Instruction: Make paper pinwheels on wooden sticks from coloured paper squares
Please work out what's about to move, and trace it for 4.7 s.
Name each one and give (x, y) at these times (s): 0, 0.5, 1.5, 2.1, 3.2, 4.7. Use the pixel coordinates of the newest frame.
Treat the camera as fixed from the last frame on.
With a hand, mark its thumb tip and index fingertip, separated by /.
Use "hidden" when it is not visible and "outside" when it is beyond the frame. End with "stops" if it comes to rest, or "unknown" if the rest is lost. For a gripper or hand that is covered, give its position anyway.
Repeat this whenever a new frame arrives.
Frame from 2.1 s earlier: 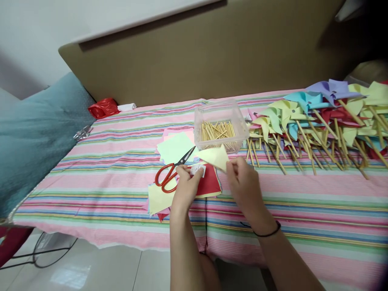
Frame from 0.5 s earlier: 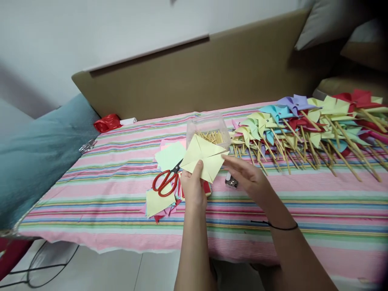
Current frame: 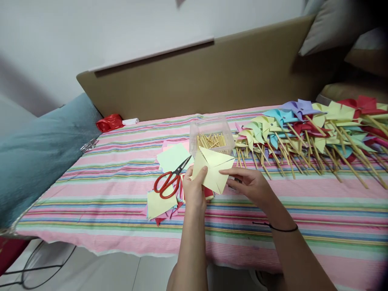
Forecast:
pale yellow paper square (pinwheel head): (213, 168) (217, 169) (222, 175) (221, 172) (225, 193) (230, 190)
left hand: (208, 166)/(201, 164) (213, 167)/(206, 169) (223, 171)/(214, 166) (223, 169)/(207, 165) (218, 173)/(218, 174) (210, 163)/(224, 173)
right hand: (225, 180)/(220, 172) (225, 172)/(227, 176) (228, 173)/(232, 174) (226, 168)/(238, 155) (227, 188)/(231, 161) (231, 182)/(236, 159)

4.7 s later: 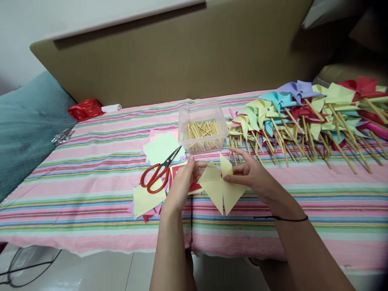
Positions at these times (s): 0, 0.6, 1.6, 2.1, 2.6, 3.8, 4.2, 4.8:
pale yellow paper square (pinwheel head): (222, 184) (226, 193) (220, 186) (220, 186) (224, 169) (220, 169) stops
left hand: (200, 156)/(216, 165) (222, 187)/(215, 180) (218, 174)/(211, 171) (218, 174)/(211, 172) (209, 159)/(198, 153) (224, 167)/(201, 156) stops
right hand: (224, 176)/(229, 149) (225, 185)/(225, 154) (220, 177)/(226, 151) (219, 176)/(226, 152) (229, 161)/(240, 146) (223, 165)/(238, 147) stops

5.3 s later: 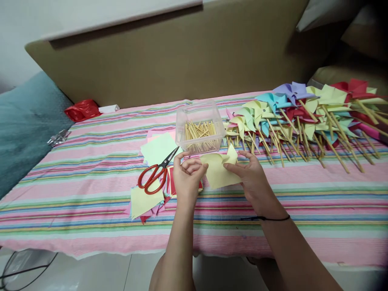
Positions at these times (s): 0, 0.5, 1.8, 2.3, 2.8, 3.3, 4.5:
left hand: (208, 164)/(190, 155) (205, 168)/(210, 160) (221, 168)/(204, 163) (220, 166)/(202, 159) (220, 164)/(199, 159) (218, 164)/(197, 157) (218, 170)/(199, 160)
right hand: (223, 162)/(238, 151) (225, 161)/(238, 153) (220, 167)/(234, 150) (221, 166)/(235, 151) (219, 165)/(233, 151) (219, 165)/(232, 151) (219, 169)/(232, 150)

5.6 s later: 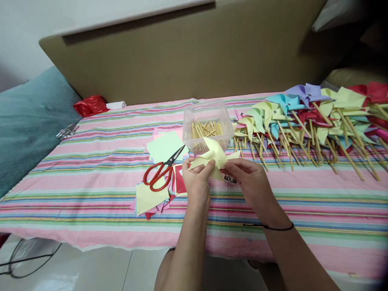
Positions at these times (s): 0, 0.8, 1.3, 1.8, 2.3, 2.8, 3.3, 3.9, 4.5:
pale yellow paper square (pinwheel head): (216, 159) (220, 159) (223, 160) (224, 160) (223, 160) (226, 161) (231, 170) (232, 172) (229, 175)
left hand: (215, 159)/(195, 159) (221, 160)/(199, 159) (223, 161)/(200, 158) (224, 160)/(201, 157) (223, 161)/(200, 158) (226, 163)/(204, 157) (228, 169)/(213, 157) (229, 168)/(215, 155) (232, 175)/(210, 159)
right hand: (225, 164)/(224, 165) (224, 163)/(228, 164) (227, 161)/(245, 148) (226, 161)/(246, 147) (226, 162)/(245, 146) (229, 161)/(246, 147) (229, 173)/(239, 153) (230, 173)/(240, 155) (228, 175)/(237, 155)

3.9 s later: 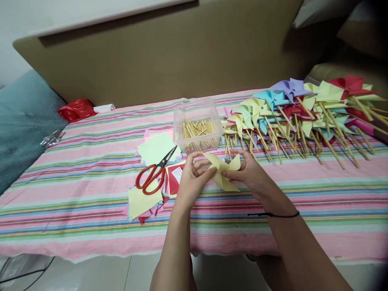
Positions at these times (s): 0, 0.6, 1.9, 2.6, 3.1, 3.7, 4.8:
pale yellow paper square (pinwheel head): (222, 171) (219, 174) (200, 163) (201, 163) (201, 163) (208, 164) (209, 159)
small metal pin: hidden hidden hidden hidden hidden (236, 156) (211, 165)
left hand: (218, 167)/(205, 155) (221, 174)/(201, 159) (198, 163)/(178, 157) (199, 163)/(178, 157) (199, 164)/(179, 156) (205, 164)/(185, 156) (210, 163)/(187, 156)
right hand: (220, 172)/(230, 153) (218, 174)/(227, 154) (228, 173)/(224, 175) (228, 177)/(224, 180) (229, 171)/(226, 176) (236, 157)/(238, 152) (212, 166)/(213, 166)

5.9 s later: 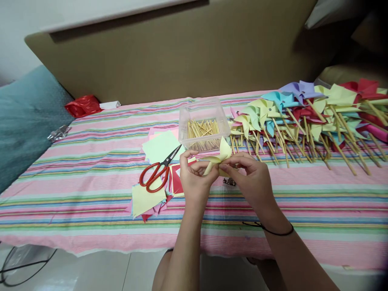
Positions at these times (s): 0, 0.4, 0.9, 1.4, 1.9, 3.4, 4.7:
pale yellow paper square (pinwheel head): (218, 158) (222, 162) (223, 166) (225, 165) (226, 167) (217, 163) (161, 169)
left hand: (220, 164)/(198, 155) (221, 165)/(197, 150) (222, 168)/(199, 153) (222, 167)/(201, 154) (223, 167)/(202, 156) (214, 165)/(194, 152) (149, 165)/(149, 159)
right hand: (222, 164)/(222, 167) (222, 165)/(239, 149) (223, 169)/(241, 147) (224, 167)/(241, 147) (224, 168)/(240, 147) (227, 161)/(234, 143) (199, 129)/(203, 125)

